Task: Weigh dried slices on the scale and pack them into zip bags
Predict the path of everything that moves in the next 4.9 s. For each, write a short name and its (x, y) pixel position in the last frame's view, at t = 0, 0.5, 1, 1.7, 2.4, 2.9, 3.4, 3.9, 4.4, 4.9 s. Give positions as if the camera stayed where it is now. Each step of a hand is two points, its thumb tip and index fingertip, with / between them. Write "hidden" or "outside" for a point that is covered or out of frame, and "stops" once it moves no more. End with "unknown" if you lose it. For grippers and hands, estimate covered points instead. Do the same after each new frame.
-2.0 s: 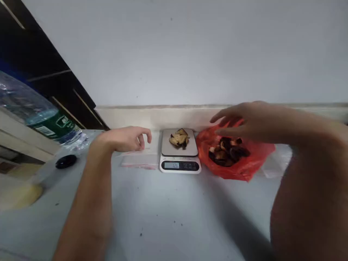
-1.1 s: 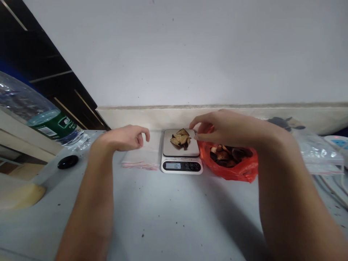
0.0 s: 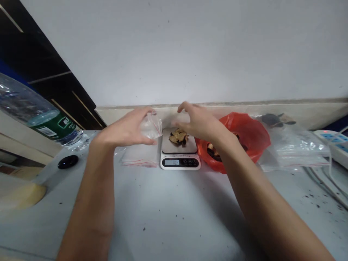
bunch of tan dried slices: (178, 138) (177, 137) (179, 135) (179, 136) (165, 112) (183, 137) (185, 143) (178, 142) (181, 142) (193, 146)
small clear zip bag: (152, 127) (156, 138) (159, 138) (168, 137) (165, 112) (181, 123) (187, 132) (187, 130) (189, 131) (217, 135)
left hand: (160, 142)/(156, 115) (161, 154)/(162, 131) (164, 154)/(164, 132) (179, 157)/(178, 137) (177, 126)/(179, 106) (175, 105)/(168, 110) (184, 112)/(185, 120) (176, 109)/(171, 121) (178, 110)/(173, 122) (227, 108)/(224, 115)
right hand: (173, 122)/(176, 114) (178, 142)/(176, 145) (185, 142)/(173, 135) (184, 145)/(170, 140) (176, 119)/(178, 120) (183, 108)/(198, 108) (178, 118)/(188, 122) (193, 116)/(205, 118) (205, 112)/(215, 118) (206, 133)/(213, 136)

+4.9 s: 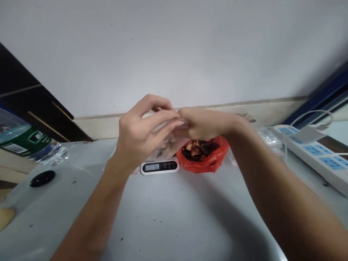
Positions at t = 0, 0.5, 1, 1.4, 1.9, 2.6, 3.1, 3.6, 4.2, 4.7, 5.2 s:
bunch of tan dried slices: (166, 151) (244, 120) stops
small clear zip bag: (169, 141) (249, 130) (254, 131) stops
bunch of dark curled dried slices: hidden hidden hidden hidden hidden hidden hidden (206, 141) (206, 128) (154, 143) (152, 144)
left hand: (179, 116)/(180, 122) (202, 158)/(201, 157) (195, 156)/(193, 155) (189, 153)/(188, 152) (190, 153)/(187, 151) (190, 152)/(187, 151) (186, 151)/(184, 151) (184, 150)/(183, 150) (165, 147)/(167, 143) (140, 154)/(141, 149) (138, 154)/(139, 149)
right hand: (174, 138)/(178, 141) (248, 134)/(237, 121) (200, 143)/(200, 145) (196, 155)/(199, 144) (190, 141)/(188, 120) (199, 154)/(195, 147) (206, 143)/(199, 145) (205, 146)/(196, 145) (203, 137)/(188, 135) (155, 149)/(147, 139) (157, 145)/(154, 133)

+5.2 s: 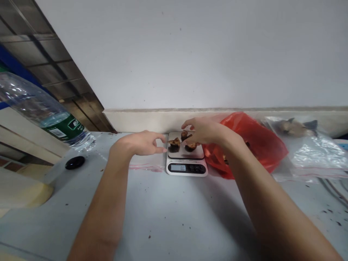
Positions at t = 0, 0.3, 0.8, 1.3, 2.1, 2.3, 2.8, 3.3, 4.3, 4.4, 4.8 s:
bunch of dark curled dried slices: (183, 142) (186, 142) (186, 142) (186, 142) (186, 142) (186, 142) (186, 142) (186, 142) (190, 141) (191, 141) (195, 137)
small clear zip bag: hidden (148, 154) (148, 154) (148, 154) (148, 155) (151, 147) (170, 129) (166, 134) (170, 138) (170, 138) (170, 142)
left hand: (167, 151)/(163, 145) (163, 153)/(160, 149) (144, 160)/(153, 158) (150, 142)/(154, 136) (145, 161)/(151, 154) (146, 146)/(150, 136) (179, 137)/(174, 107) (171, 149)/(169, 120) (175, 152)/(173, 128) (175, 152)/(173, 129) (173, 158)/(172, 135)
right hand: (187, 144)/(181, 131) (188, 132)/(186, 129) (185, 123)/(177, 123) (184, 125)/(176, 124) (191, 125)/(186, 122) (184, 128)/(173, 126) (176, 131)/(176, 130) (186, 145)/(187, 124) (191, 146)/(186, 143) (193, 146)/(187, 143) (193, 143)/(189, 135)

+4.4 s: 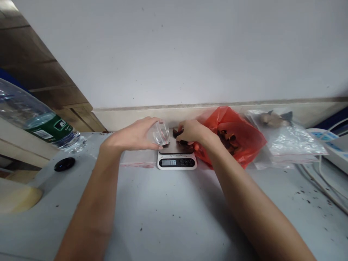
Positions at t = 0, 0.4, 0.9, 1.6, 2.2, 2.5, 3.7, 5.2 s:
bunch of dark curled dried slices: (179, 136) (182, 132) (167, 110) (133, 138) (155, 140) (164, 146) (207, 136) (203, 144)
small clear zip bag: (159, 134) (159, 138) (159, 130) (139, 128) (160, 134) (170, 129) (205, 120) (200, 134)
left hand: (164, 148)/(163, 125) (163, 154)/(162, 132) (177, 143)/(167, 127) (157, 132)/(146, 115) (175, 143)/(170, 123) (184, 134)/(182, 108) (188, 130)/(180, 116) (192, 113)/(191, 120)
right hand: (182, 142)/(177, 139) (182, 138)/(179, 131) (160, 121)/(171, 109) (165, 132)/(167, 122) (176, 123)/(169, 112) (192, 123)/(185, 119) (217, 103)/(248, 101) (197, 120)/(207, 123)

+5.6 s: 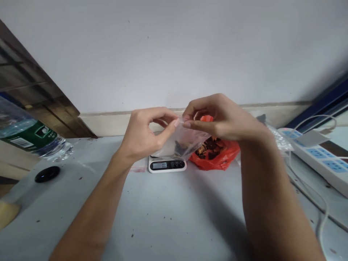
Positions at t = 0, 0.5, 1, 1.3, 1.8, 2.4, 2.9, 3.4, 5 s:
bunch of dark curled dried slices: (183, 149) (178, 149) (174, 145) (173, 143) (164, 141) (228, 114) (251, 117) stops
small clear zip bag: (182, 140) (177, 141) (172, 136) (173, 135) (168, 133) (250, 112) (265, 127) stops
left hand: (179, 122)/(181, 127) (176, 122)/(174, 130) (166, 116)/(159, 123) (162, 117)/(158, 123) (164, 112)/(162, 118) (230, 135)/(236, 137) (219, 155)/(215, 155) (197, 149)/(196, 153) (193, 149)/(193, 153)
right hand: (175, 129)/(188, 130) (175, 125)/(185, 128) (189, 123)/(195, 126) (194, 122)/(200, 125) (199, 130)/(193, 122) (256, 111)/(243, 107) (247, 139)/(248, 116) (209, 155)/(201, 142) unknown

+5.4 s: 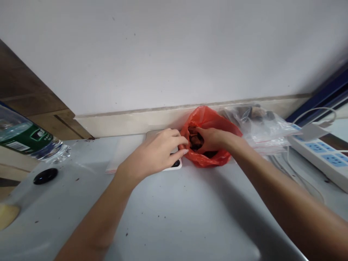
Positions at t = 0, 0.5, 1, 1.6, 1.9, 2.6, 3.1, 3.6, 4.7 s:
bunch of brown and tan dried slices: hidden (203, 137) (211, 130) (156, 143) (156, 143) (158, 144) (158, 144) (158, 144) (160, 141)
small clear zip bag: hidden hidden hidden (123, 160) (121, 163) (125, 151) (136, 137) (145, 130) (139, 142)
left hand: (184, 149)/(186, 153) (181, 147)/(182, 151) (168, 145)/(172, 143) (137, 153)/(140, 139) (132, 171)/(137, 152) (124, 144)/(132, 139) (143, 125)/(138, 129) (155, 145)/(149, 111) (149, 154)/(145, 136)
right hand: (195, 151)/(192, 131) (202, 143)/(198, 136) (212, 136)/(216, 138) (164, 148)/(156, 149) (163, 145)/(155, 135) (199, 135)/(206, 138) (148, 128)/(153, 138) (150, 119)/(156, 123) (155, 155)/(154, 133)

